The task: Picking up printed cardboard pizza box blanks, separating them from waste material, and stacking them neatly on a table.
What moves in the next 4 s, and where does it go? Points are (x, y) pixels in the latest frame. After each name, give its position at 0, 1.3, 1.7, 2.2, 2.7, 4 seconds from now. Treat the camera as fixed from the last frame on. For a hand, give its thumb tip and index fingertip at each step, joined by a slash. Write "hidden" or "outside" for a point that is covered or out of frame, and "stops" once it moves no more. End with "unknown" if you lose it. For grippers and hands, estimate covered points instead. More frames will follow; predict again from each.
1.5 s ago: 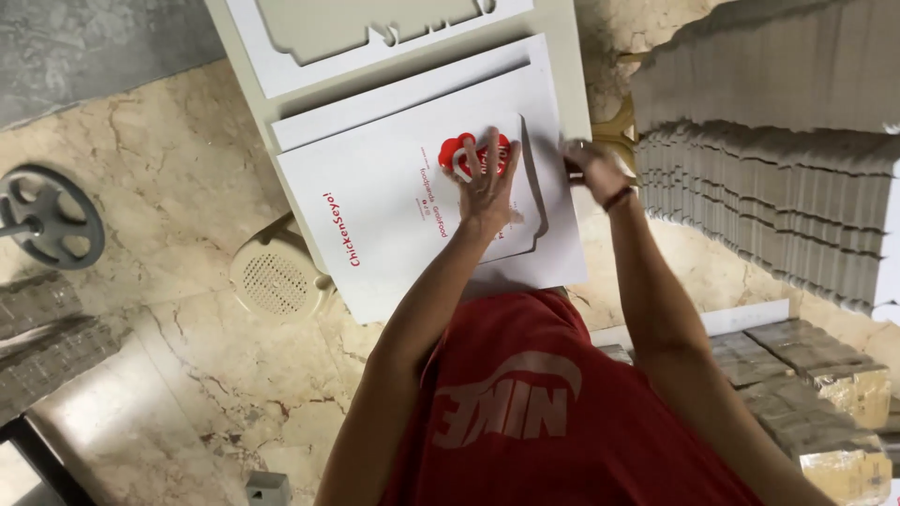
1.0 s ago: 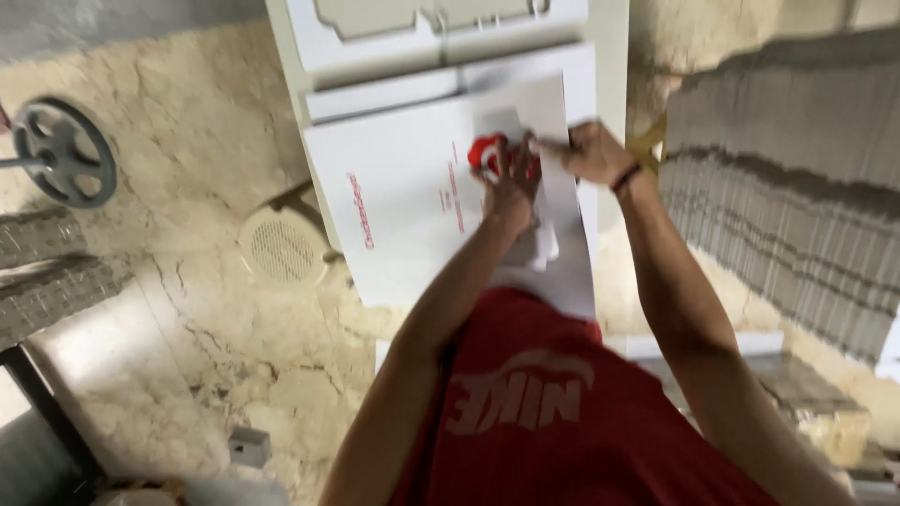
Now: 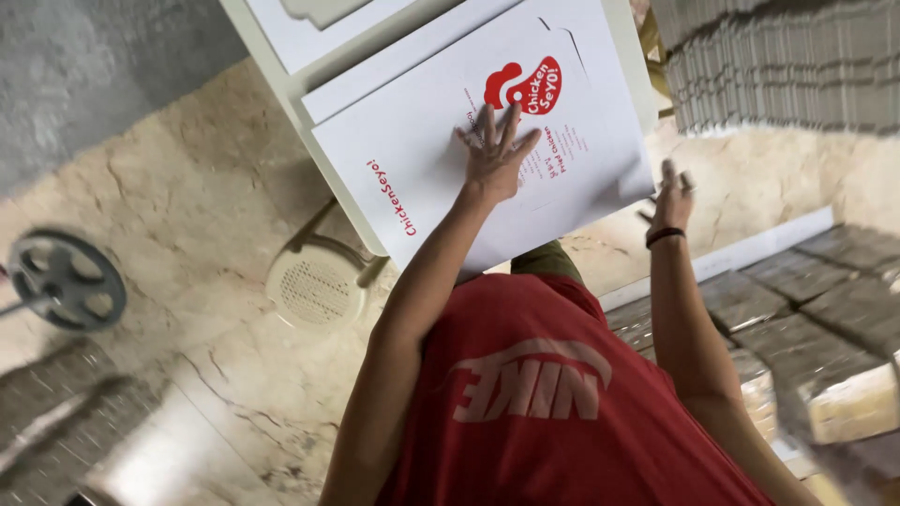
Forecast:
printed die-cut box blank: (485, 141) (495, 169) (492, 166) (492, 161) (492, 165) (493, 174)
white cardboard waste frame: (485, 138) (508, 168) (506, 163) (512, 160) (510, 166) (505, 174)
left hand: (511, 187)/(536, 139) (500, 205)/(549, 170) (512, 241)/(540, 182) (495, 200)/(547, 176) (500, 214)/(544, 179) (455, 215)/(462, 181)
right hand: (661, 159)/(665, 170) (591, 215)/(581, 215) (540, 230)/(531, 232) (527, 229)/(535, 261) (538, 231)/(539, 237) (549, 230)/(543, 242)

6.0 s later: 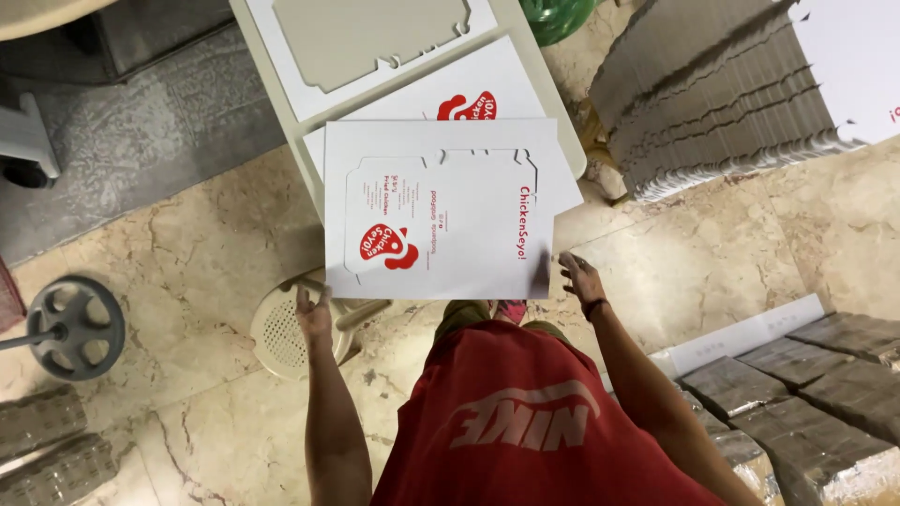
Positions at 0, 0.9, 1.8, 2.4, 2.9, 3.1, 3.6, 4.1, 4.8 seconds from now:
printed die-cut box blank: (440, 211) (438, 190) (444, 183) (433, 177) (438, 179) (440, 175) stops
white cardboard waste frame: (440, 209) (437, 183) (443, 176) (433, 173) (437, 176) (440, 171) stops
left hand: (329, 284)/(299, 282) (528, 190)/(517, 142) (535, 211)/(527, 167) (524, 195)/(527, 143) (544, 202)/(524, 144) (541, 202)/(526, 150) (523, 203)/(526, 153) (524, 216)/(523, 150) (500, 223)/(515, 173)
right hand: (559, 249)/(564, 252) (534, 149)/(550, 153) (551, 201)/(565, 205) (551, 190)/(585, 189) (546, 211)/(563, 218) (550, 206)/(568, 223) (549, 208)/(552, 224) (531, 216)/(541, 235) (523, 212)/(521, 233)

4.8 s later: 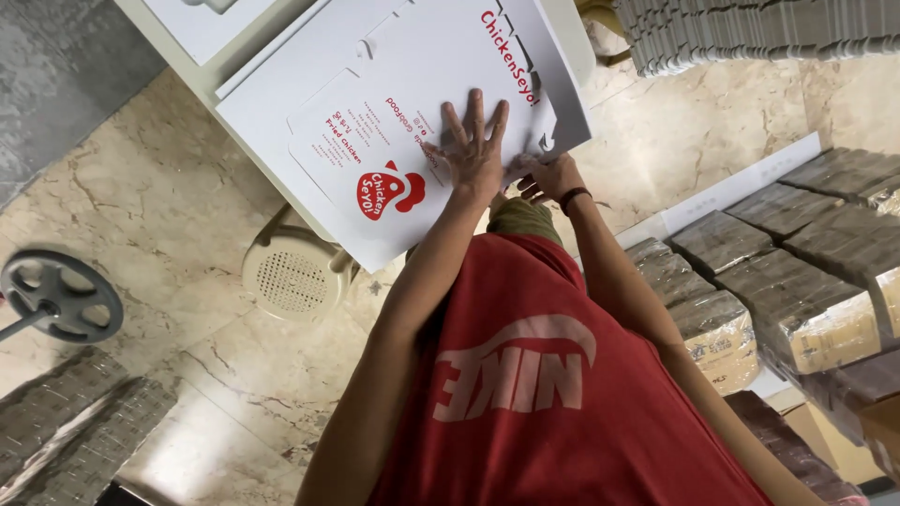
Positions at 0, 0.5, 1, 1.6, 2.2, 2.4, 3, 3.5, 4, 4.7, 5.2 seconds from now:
white cardboard waste frame: (411, 110) (403, 102) (414, 119) (409, 127) (407, 136) (407, 125) (406, 117) (411, 107) (391, 87) outside outside
left hand: (493, 169)/(504, 104) (493, 173)/(504, 102) (470, 203)/(454, 134) (450, 192)/(455, 131) (449, 185)/(453, 134) (429, 190)/(425, 162) (372, 226)/(328, 232) (350, 233)/(317, 235) (335, 219)/(289, 221) outside (139, 128)/(55, 125)
right hand: (520, 157)/(519, 181) (510, 173)/(515, 197) (491, 177)/(488, 195) (473, 194)/(472, 218) (472, 200)/(469, 228) (473, 196)/(474, 217) (524, 70)/(553, 44) (525, 51)/(546, 20) (519, 16)/outside outside outside

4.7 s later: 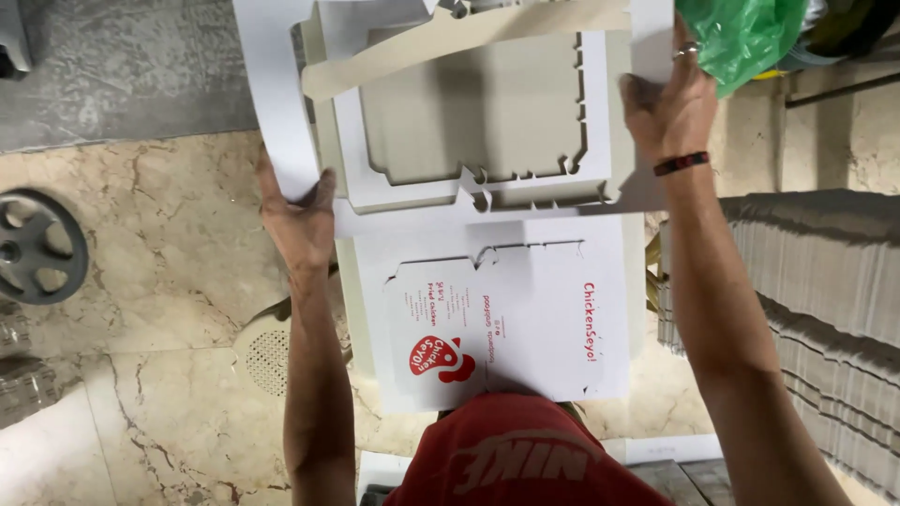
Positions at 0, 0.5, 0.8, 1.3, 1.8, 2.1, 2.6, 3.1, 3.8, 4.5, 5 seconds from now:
printed die-cut box blank: (495, 323) (495, 323) (495, 323) (495, 323) (495, 323) (495, 323) (495, 323) (495, 323) (496, 319) (502, 318) (685, 328)
white cardboard waste frame: (464, 105) (510, 298) (524, 279) (510, 314) (476, 84) (473, 77) (467, 82) stops
left hand: (328, 173)/(264, 145) (344, 333)/(281, 299) (360, 366)/(293, 339) (406, 388)/(370, 365) (358, 183)/(311, 162) (370, 145)/(329, 118) (376, 146)/(328, 110) (393, 204)/(411, 181) (387, 278)/(341, 251) (425, 374)/(408, 346) (594, 358)/(591, 302)
right hand: (635, 76)/(686, 16) (688, 239)/(722, 206) (693, 263)/(723, 253) (628, 332)/(653, 296) (628, 108)/(671, 56) (589, 76)/(620, 56) (575, 78)/(610, 65) (548, 176)/(549, 176) (610, 255)/(626, 231) (596, 339)/(605, 327) (822, 458)/(804, 433)

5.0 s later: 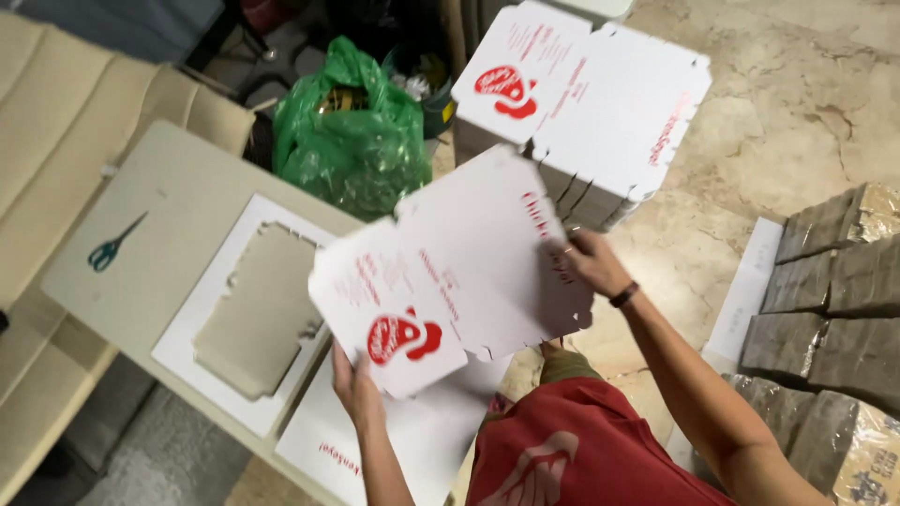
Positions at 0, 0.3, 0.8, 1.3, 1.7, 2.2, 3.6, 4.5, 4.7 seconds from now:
printed die-cut box blank: (453, 274) (564, 98) (576, 108) (568, 116) (597, 125) stops
printed cardboard sheet with border: (387, 436) (387, 436) (387, 436) (387, 436) (387, 436) (334, 401) stops
left hand: (370, 351)/(341, 330) (437, 69)/(418, 56) (459, 79)/(452, 68) (459, 76)/(455, 70) (438, 162)/(411, 153) (347, 459)/(320, 467) (304, 429)/(289, 425) (297, 423)/(282, 414) (308, 390)/(306, 380)
right hand: (558, 245)/(553, 243) (701, 118)/(697, 141) (714, 58)/(723, 49) (690, 53)/(681, 55) (754, 83)/(724, 80) (516, 325)/(523, 316) (504, 337)/(511, 327) stops

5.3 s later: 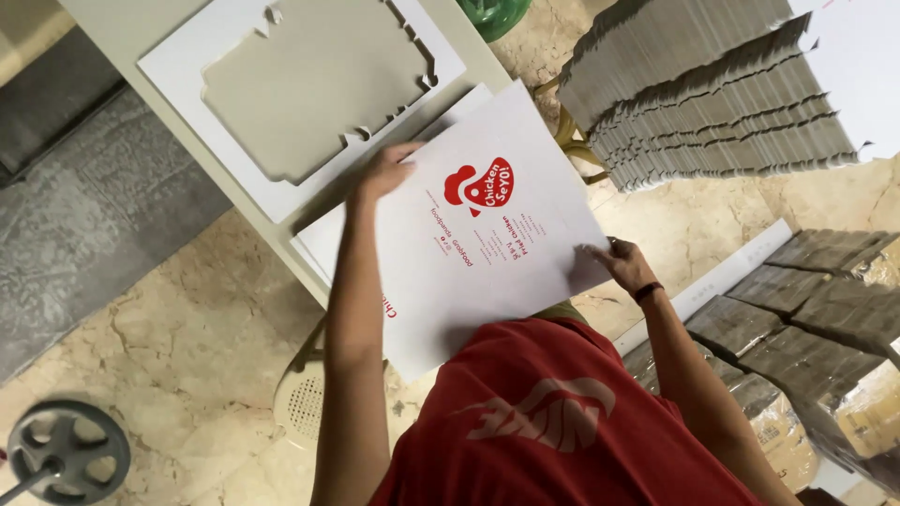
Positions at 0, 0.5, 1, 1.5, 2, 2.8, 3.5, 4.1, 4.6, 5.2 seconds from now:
printed cardboard sheet with border: (471, 232) (450, 247) (451, 251) (459, 252) (465, 252) (466, 243) (452, 251) (465, 250) (461, 260) (461, 250)
left hand: (416, 168)/(416, 145) (397, 357)/(363, 348) (505, 256)/(454, 235) (527, 226)/(494, 178) (528, 227)/(502, 177) (489, 243)/(456, 193) (453, 255)/(465, 209) (486, 300)/(498, 241) (475, 283)/(500, 241) (451, 334)/(467, 289)
right hand: (586, 247)/(590, 241) (557, 247)/(555, 253) (568, 243)/(573, 246) (562, 203)/(562, 208) (503, 137)/(533, 142) (485, 133)/(491, 128) (628, 219)/(622, 227) (548, 278)/(547, 283) (548, 333)/(537, 322) (487, 327)/(484, 331)

